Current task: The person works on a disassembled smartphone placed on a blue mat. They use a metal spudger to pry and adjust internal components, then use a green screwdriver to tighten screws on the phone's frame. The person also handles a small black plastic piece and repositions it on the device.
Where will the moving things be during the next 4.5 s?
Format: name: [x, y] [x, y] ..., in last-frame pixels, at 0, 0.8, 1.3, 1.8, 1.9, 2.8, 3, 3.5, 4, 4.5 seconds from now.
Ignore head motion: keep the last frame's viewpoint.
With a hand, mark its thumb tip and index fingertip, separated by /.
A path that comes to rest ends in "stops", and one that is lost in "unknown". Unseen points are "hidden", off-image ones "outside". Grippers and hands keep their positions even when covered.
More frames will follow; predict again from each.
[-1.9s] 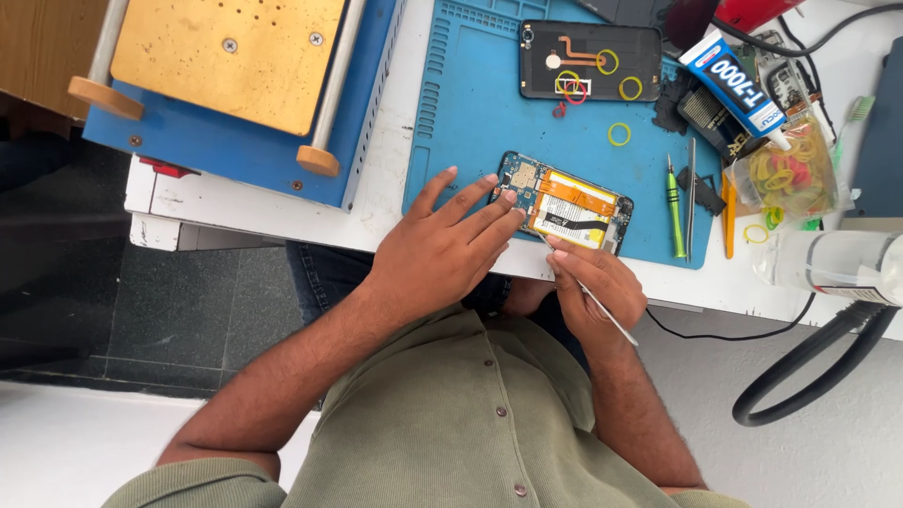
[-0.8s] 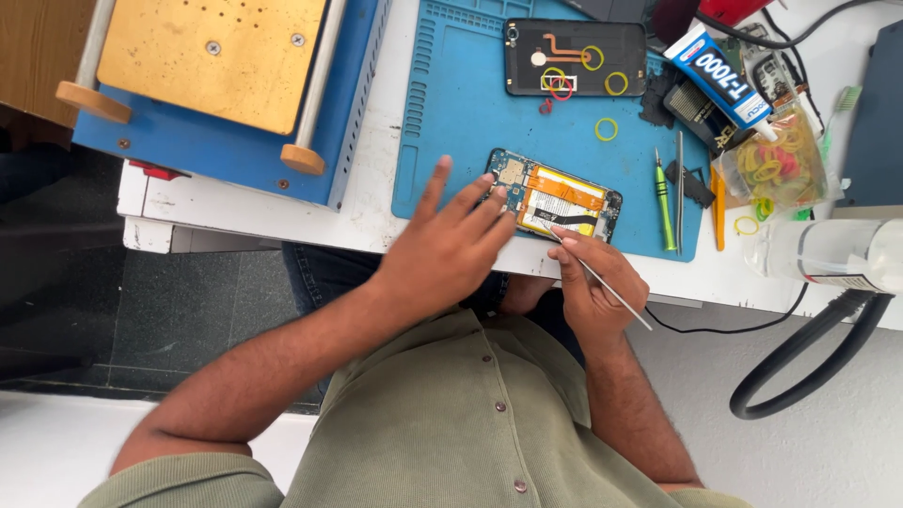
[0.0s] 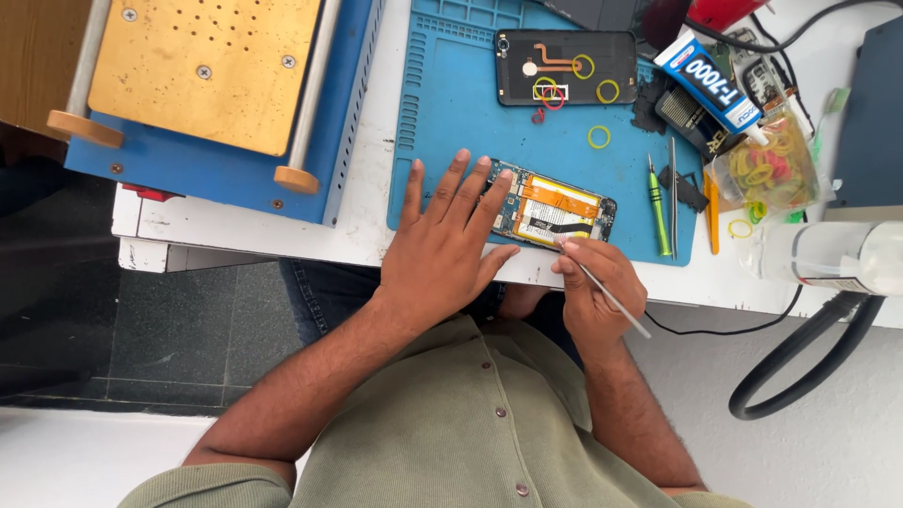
opened smartphone with exposed battery: [547, 207] [551, 242] [576, 251] [581, 242] [578, 241] [563, 226] [566, 227] [581, 226] [598, 230] [585, 232]
metal scalpel-like spudger: [604, 289] [624, 333] [700, 221] [720, 209] [675, 205] [616, 213] [616, 213] [632, 210] [655, 215] [631, 223]
left hand: [514, 253]/[504, 177] [538, 294]/[524, 209] [552, 289]/[532, 198] [561, 278]/[525, 187] [559, 277]/[524, 186] [550, 266]/[529, 186] [554, 267]/[533, 187] [564, 267]/[554, 185] [574, 278]/[558, 180] [564, 282]/[539, 186]
right hand: [562, 258]/[569, 245] [593, 311]/[585, 282] [683, 226]/[649, 224] [754, 195]/[679, 199] [676, 195]/[637, 188] [597, 205]/[588, 194] [599, 207]/[591, 194] [622, 205]/[611, 194] [644, 208]/[633, 197] [617, 217]/[610, 204]

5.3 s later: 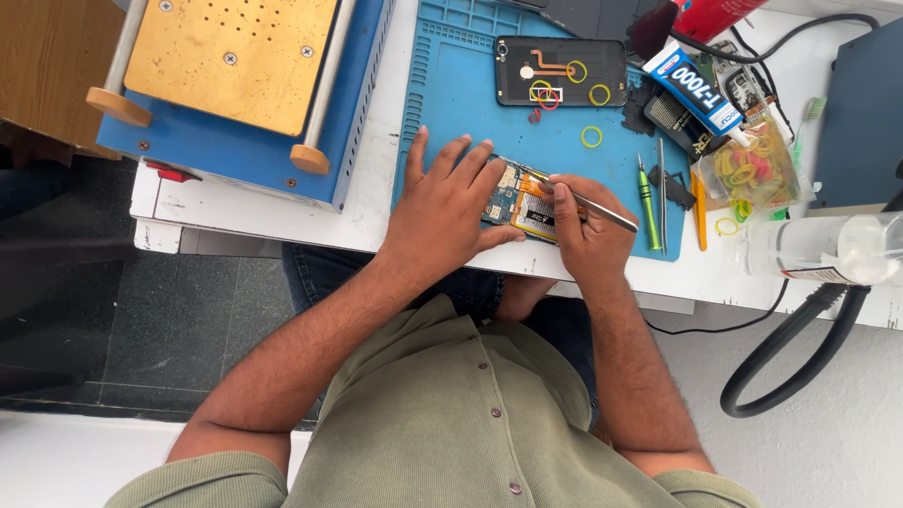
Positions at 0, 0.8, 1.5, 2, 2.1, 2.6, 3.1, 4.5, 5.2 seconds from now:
opened smartphone with exposed battery: [533, 202] [539, 200] [532, 198] [528, 194] [527, 193] [523, 196] [516, 187] hidden [506, 194]
metal scalpel-like spudger: [570, 193] [585, 192] [570, 192] [565, 194] [563, 191] [568, 135] [570, 126] [557, 140] [556, 146]
left hand: [520, 243]/[496, 163] [524, 238]/[514, 166] [516, 238]/[505, 165] [513, 234]/[495, 163] [512, 233]/[494, 163] [504, 231]/[486, 163] [498, 223]/[480, 153] unknown
right hand: [559, 187]/[554, 178] [572, 185]/[568, 176] [560, 184]/[554, 177] [550, 183]/[547, 176] [544, 179]/[542, 174] [530, 135]/[536, 140] [521, 135]/[528, 135] [503, 146]/[513, 143] [504, 151]/[512, 150]

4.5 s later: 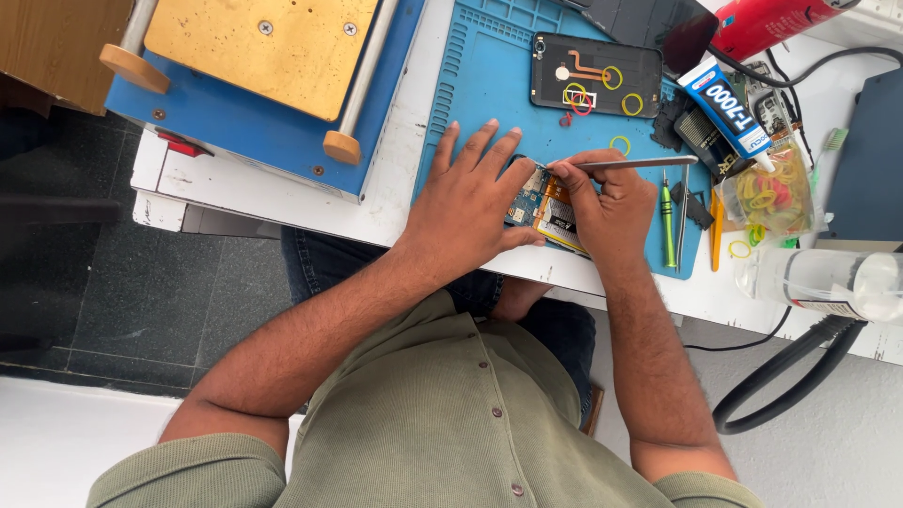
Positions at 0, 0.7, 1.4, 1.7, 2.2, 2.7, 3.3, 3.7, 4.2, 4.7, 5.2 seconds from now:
opened smartphone with exposed battery: hidden [555, 214] [558, 220] [569, 229] [573, 232] [554, 237] [574, 218] [604, 222] [612, 262] [583, 166] [580, 127]
metal scalpel-like spudger: [618, 165] [615, 168] [591, 179] [647, 158] [612, 148] [593, 164] [601, 161] stops
right hand: [558, 164]/[568, 162] [559, 170]/[566, 169] [557, 180]/[565, 181] [594, 172]/[596, 176] [615, 186]/[638, 190] [589, 194]/[600, 180] [604, 188]/[583, 165] [641, 187]/[591, 155] [662, 233]/[602, 174] [598, 197]/[617, 134] [632, 112]/[617, 93]

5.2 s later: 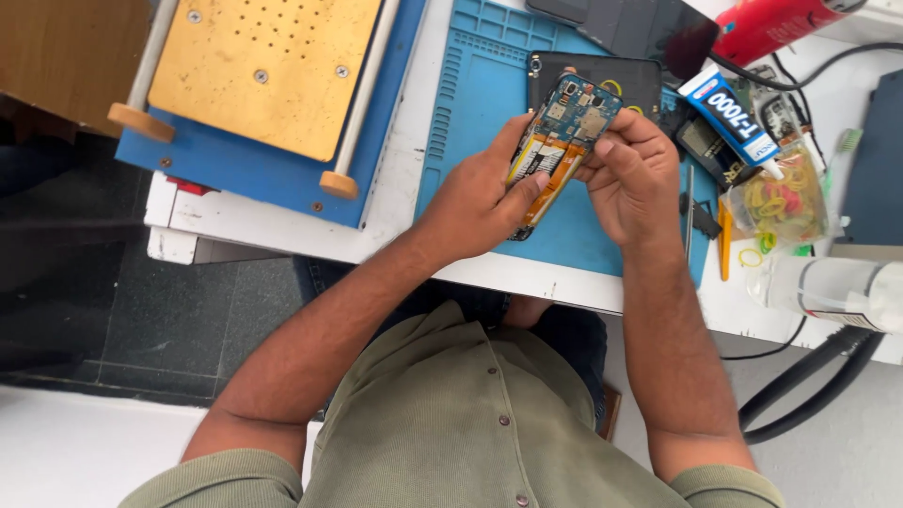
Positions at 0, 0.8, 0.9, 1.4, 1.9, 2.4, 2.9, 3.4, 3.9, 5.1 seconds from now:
opened smartphone with exposed battery: [555, 155] [558, 172] [561, 175] [564, 177] [567, 182] [553, 182] [529, 185] [548, 215] [566, 216] [560, 210]
left hand: [541, 174]/[530, 113] [548, 192]/[536, 134] [550, 196]/[538, 137] [556, 196]/[552, 143] [558, 202]/[553, 149] [545, 194]/[542, 144] [525, 242]/[515, 154] [527, 219]/[533, 148] [548, 218]/[544, 135] [487, 209]/[504, 180]
right hand: [607, 139]/[591, 120] [607, 157]/[596, 142] [609, 160]/[598, 144] [619, 164]/[599, 145] [629, 161]/[605, 147] [634, 157]/[597, 129] [530, 261]/[564, 156] [566, 271]/[570, 196] [572, 269]/[588, 183] [573, 263]/[564, 189]

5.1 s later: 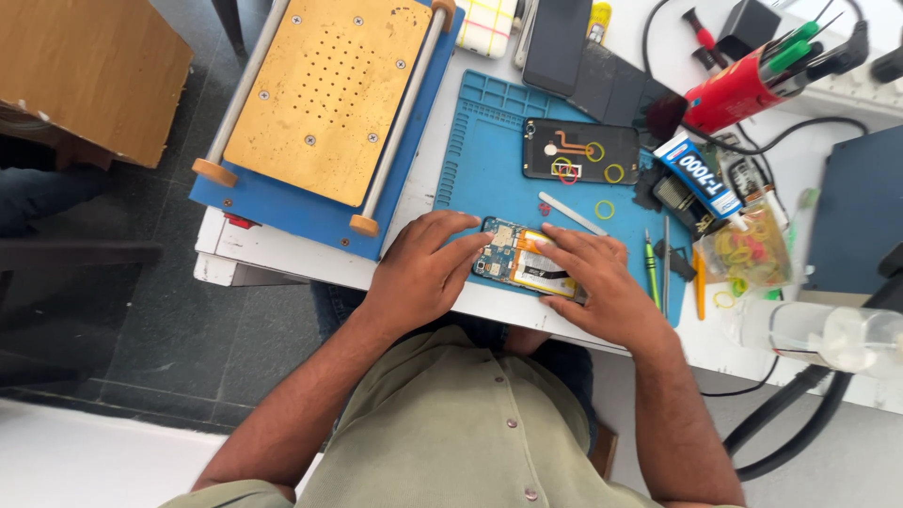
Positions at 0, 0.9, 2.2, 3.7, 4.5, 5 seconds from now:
opened smartphone with exposed battery: [533, 260] [522, 265] [543, 276] [536, 265] stops
left hand: [473, 257]/[487, 236] [463, 264]/[473, 244] [467, 269]/[488, 255] [481, 265]/[479, 251] [517, 299]/[507, 219] [521, 301]/[508, 232]
right hand: [545, 303]/[536, 243] [563, 229]/[579, 187] [659, 242]/[676, 217] [558, 305]/[570, 257] [690, 292]/[700, 278] [613, 274]/[612, 257]

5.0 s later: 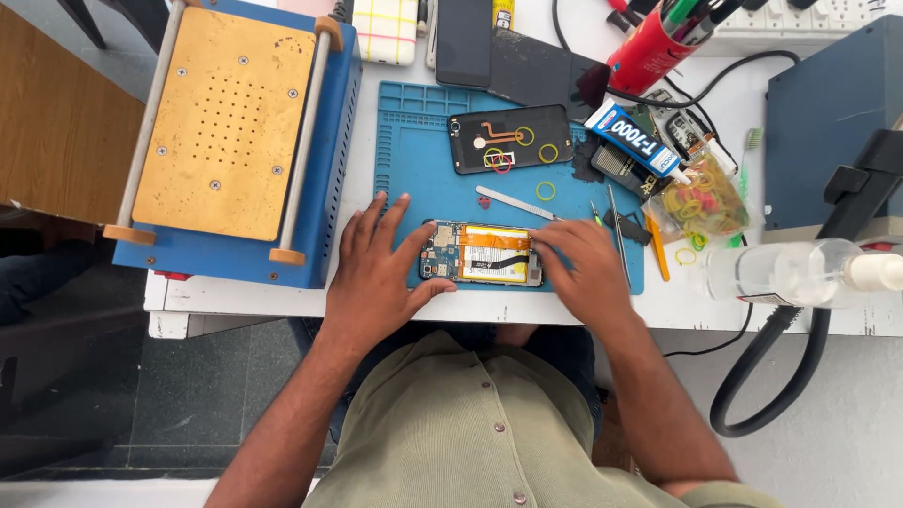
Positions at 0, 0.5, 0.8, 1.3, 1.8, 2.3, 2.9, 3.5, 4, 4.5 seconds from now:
small black plastic piece: [628, 227] [628, 227] [628, 227] [628, 227] [628, 227] [628, 227] [628, 227] [612, 234] [604, 239] [555, 252]
yellow rubber band: [545, 190] [545, 190] [545, 190] [537, 188] [538, 146] [531, 149] stops
red rubber band: [484, 202] [522, 203] hidden hidden hidden [534, 137] stops
left hand: [455, 292]/[430, 226] [436, 290]/[414, 231] [428, 283]/[407, 227] [428, 279]/[408, 226] [428, 280]/[407, 229] [423, 266]/[403, 214] [428, 273]/[414, 224] [435, 293]/[417, 231] [443, 307]/[423, 226] [429, 293]/[407, 223]
right hand: [540, 248]/[536, 231] [518, 199]/[526, 199] [539, 177]/[555, 180] [527, 184]/[531, 176] [541, 136]/[541, 131] [584, 215]/[581, 195] [644, 243]/[645, 228] [603, 240]/[611, 216] [603, 254]/[604, 227] [563, 248]/[554, 225]

